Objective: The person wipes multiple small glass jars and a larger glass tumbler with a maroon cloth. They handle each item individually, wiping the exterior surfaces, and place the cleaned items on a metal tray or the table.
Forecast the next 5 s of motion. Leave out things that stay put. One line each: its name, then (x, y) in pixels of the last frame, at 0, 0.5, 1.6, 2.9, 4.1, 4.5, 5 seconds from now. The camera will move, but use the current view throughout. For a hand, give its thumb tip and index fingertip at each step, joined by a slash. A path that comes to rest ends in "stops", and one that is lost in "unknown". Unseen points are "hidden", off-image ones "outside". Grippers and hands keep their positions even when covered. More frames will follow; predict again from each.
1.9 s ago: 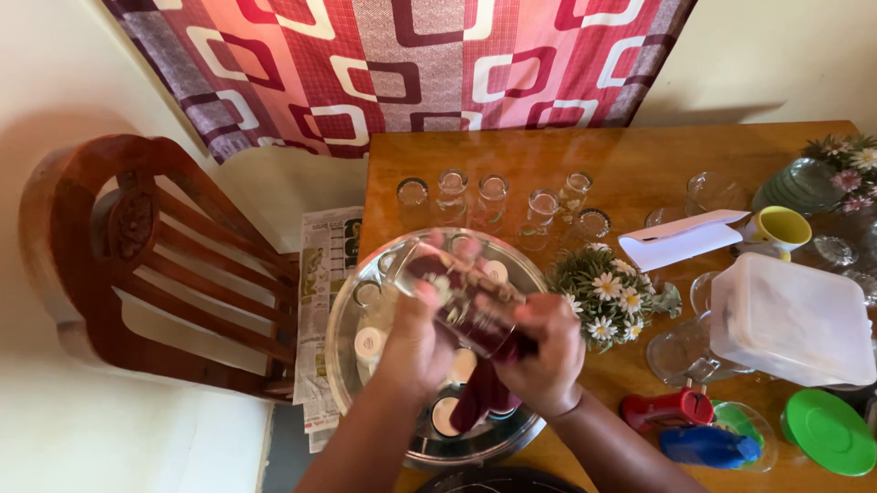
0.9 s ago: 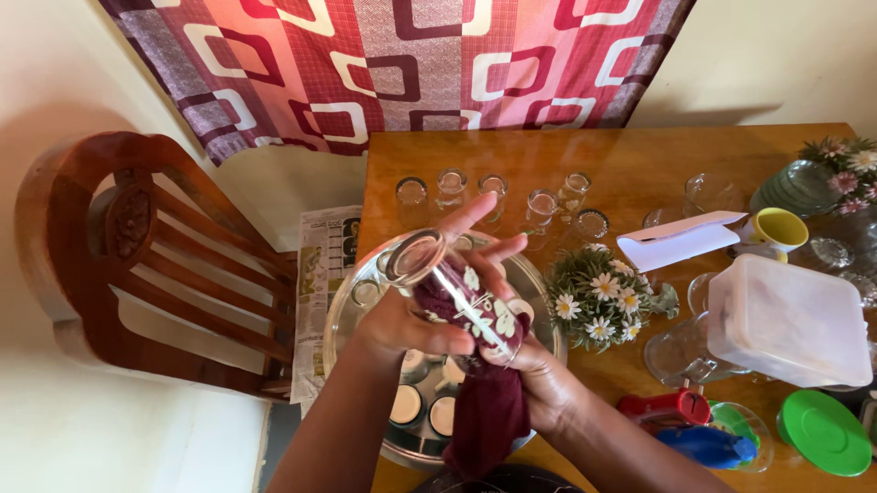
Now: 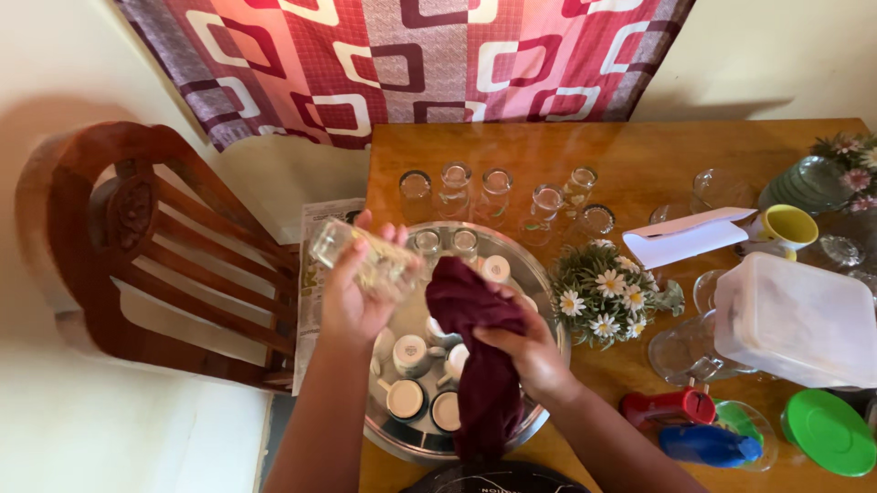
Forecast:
maroon cloth: (480, 349) (480, 400) (480, 400) (479, 369) (491, 360) (476, 368) (481, 386)
floral glass tumbler: (366, 260) (496, 299) (614, 197) (619, 210) stops
floral glass tumbler: (367, 291) (367, 291) (370, 277) (376, 314) (455, 354) (433, 336) (445, 358)
left hand: (369, 243)/(370, 214) (501, 338)/(472, 253) (373, 278)/(368, 266) (347, 317)/(349, 297) (470, 360)/(410, 272) (457, 353)/(418, 280) (439, 311)/(423, 258)
right hand: (484, 336)/(482, 297) (495, 337)/(490, 282) (606, 205)/(631, 191) (499, 326)/(496, 331) (499, 284)/(492, 276) (443, 397)/(460, 299) (474, 348)/(453, 311)

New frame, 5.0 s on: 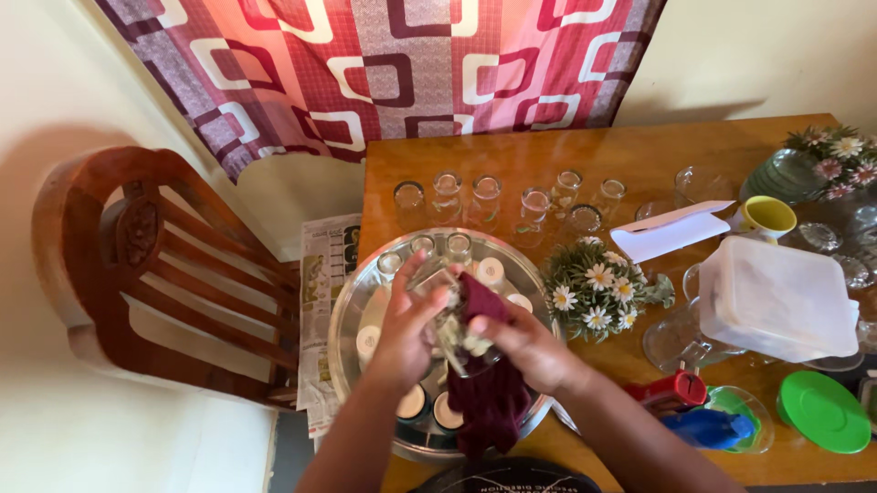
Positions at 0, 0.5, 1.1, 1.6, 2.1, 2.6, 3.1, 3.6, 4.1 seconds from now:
maroon cloth: (488, 377) (480, 369) (480, 372) (489, 376) (483, 408) (493, 385) (491, 412) (488, 410) (483, 401)
floral glass tumbler: (455, 323) (409, 285) (412, 312) (425, 315) (431, 326) (431, 312) (450, 326) (467, 284) (470, 276)
left hand: (447, 291)/(430, 248) (363, 245)/(382, 248) (375, 290)/(417, 285) (380, 289)/(414, 288) (388, 293)/(425, 296) (387, 276)/(410, 278) (423, 279)/(426, 274) (478, 260)/(470, 254) (463, 273)/(477, 236)
right hand: (481, 325)/(459, 297) (489, 295)/(453, 332) (464, 319)/(472, 291) (478, 332)/(477, 293) (468, 361)/(447, 339) (480, 325)/(484, 318) (465, 358)/(457, 345) (484, 332)/(468, 299) (484, 326)/(475, 304)

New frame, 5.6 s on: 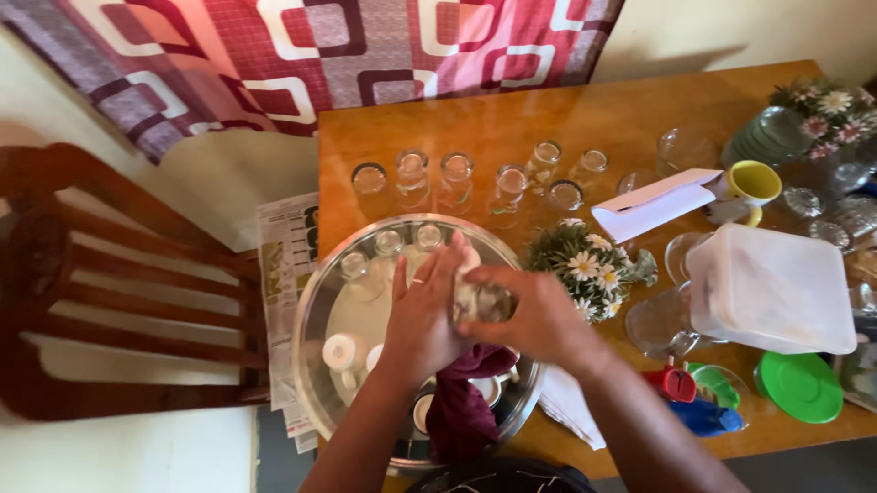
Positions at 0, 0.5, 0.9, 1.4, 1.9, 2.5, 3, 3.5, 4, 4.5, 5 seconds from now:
maroon cloth: (463, 401) (463, 401) (463, 401) (463, 401) (463, 365) (462, 360) (481, 342) (470, 374) (475, 390) (469, 368) (464, 374)
floral glass tumbler: (480, 301) (526, 153) (509, 174) (507, 164) stops
floral glass tumbler: (360, 274) (360, 274) (360, 274) (358, 274) (346, 285) (416, 351) (396, 325) (445, 326) (475, 364) (383, 315) (411, 331)
left hand: (473, 322)/(452, 233) (414, 295)/(388, 251) (346, 290)/(326, 267) (379, 282)/(345, 254) (376, 285)/(334, 265) (440, 342)/(428, 308) (413, 337)/(382, 278) (407, 335)/(424, 274) (481, 324)/(467, 283) (336, 282)/(364, 274) (413, 281)/(428, 281)
right hand: (470, 325)/(474, 277) (521, 158)/(533, 127) (503, 182)/(506, 156) (446, 270)/(458, 236) (469, 322)/(474, 293) (451, 304)/(444, 288) (511, 280)/(497, 269) (513, 305)/(445, 301) (483, 286)/(447, 278) (482, 332)/(456, 297) (437, 356)/(428, 300)

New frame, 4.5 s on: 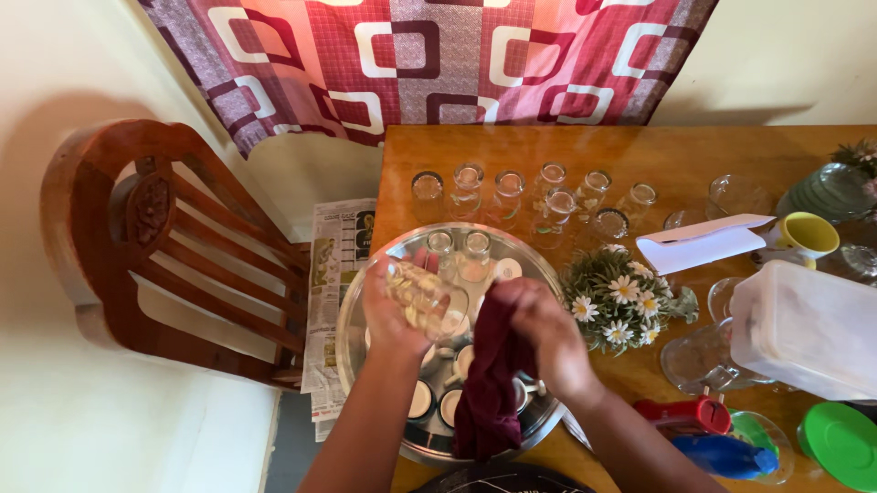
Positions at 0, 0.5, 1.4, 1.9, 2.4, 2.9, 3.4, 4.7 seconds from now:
maroon cloth: (493, 370) (488, 373) (496, 347) (485, 370) (482, 363) (486, 385) (492, 370) (478, 393)
floral glass tumbler: (425, 297) (452, 309) (428, 304) (436, 331) (417, 306) (464, 326) (432, 313) (443, 318)
left hand: (387, 262)/(412, 259) (459, 263)/(471, 267) (385, 282)/(424, 272) (401, 315)/(448, 303) (377, 291)/(413, 276) (420, 299)/(439, 296) (386, 283)/(419, 279) (402, 286)/(430, 287)
right hand: (516, 313)/(495, 283) (474, 329)/(472, 279) (556, 310)/(538, 276) (516, 343)/(500, 313) (497, 340)/(482, 301) (484, 341)/(486, 292) (485, 340)/(480, 328) (480, 369)/(458, 335)

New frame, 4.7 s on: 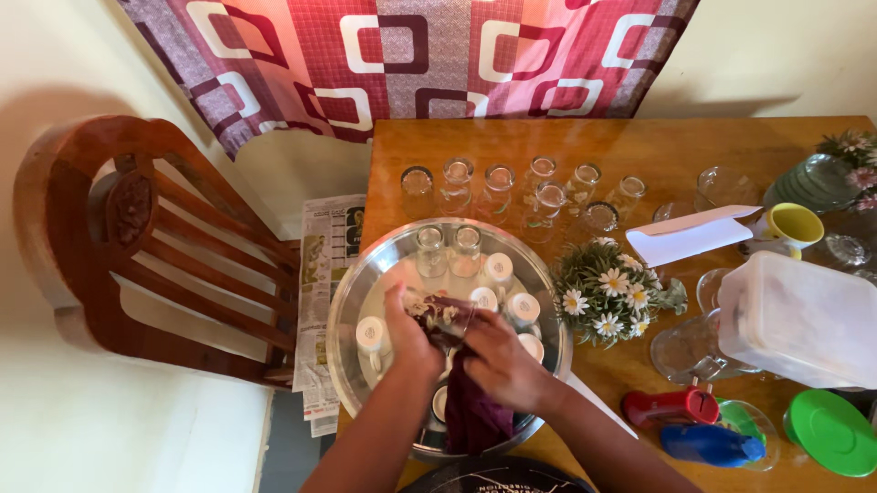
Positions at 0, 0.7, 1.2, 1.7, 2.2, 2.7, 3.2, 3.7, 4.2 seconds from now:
maroon cloth: (474, 390) (482, 377) (493, 383) (493, 385) (479, 401) (462, 371) (461, 389) stops
floral glass tumbler: (437, 315) (450, 315) (447, 293) (453, 307) (440, 311) (365, 277) (485, 291) (590, 183) (607, 185)
left hand: (395, 284)/(424, 284) (410, 281)/(422, 282) (441, 254)/(451, 263) (432, 275)/(444, 271) (444, 312)/(443, 272) (339, 255)/(345, 251) (502, 310)/(481, 255) (533, 252)/(503, 174) (445, 242)/(423, 200)
right hand: (475, 366)/(452, 333) (481, 325)/(506, 309) (484, 327)/(485, 314) (484, 341)/(483, 327) (485, 325)/(460, 336) (475, 328)/(473, 316) (484, 322)/(488, 259) (605, 192)/(630, 168) (599, 178)/(625, 162)

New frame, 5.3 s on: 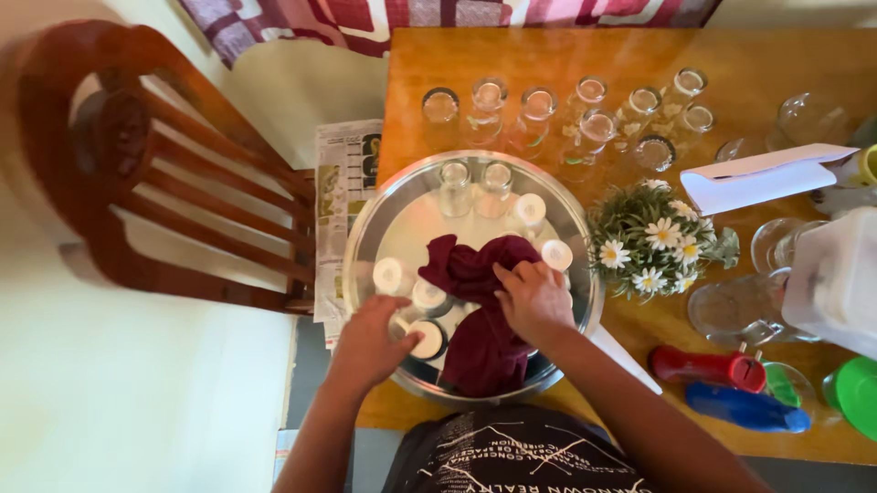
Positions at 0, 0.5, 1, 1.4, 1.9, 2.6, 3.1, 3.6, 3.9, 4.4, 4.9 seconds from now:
maroon cloth: (482, 308) (520, 290) (576, 236) (500, 257) (515, 260) (497, 319) (478, 293) (485, 269) (496, 297) (495, 302) (513, 296)
floral glass tumbler: (454, 188) (454, 188) (454, 188) (454, 188) (454, 188) (453, 200) (460, 303) (462, 363) (454, 312) (453, 303) (404, 277)
left hand: (419, 336)/(406, 304) (459, 380)/(436, 343) (441, 293)/(442, 245) (452, 230)/(457, 182) (435, 310)/(465, 284) (477, 212)/(450, 183) (481, 321)/(471, 271) (474, 379)/(474, 312) (488, 319)/(480, 249) (444, 240)/(482, 239) (365, 222)/(389, 225)
right hand: (495, 295)/(494, 267) (589, 261)/(570, 252) (790, 222)/(715, 189) (556, 306)/(554, 278) (640, 291)/(635, 273) (625, 312)/(537, 285) (484, 306)/(499, 259) (517, 280)/(501, 261) (450, 376)/(484, 270) (451, 367)/(480, 294) (580, 291)/(520, 266)

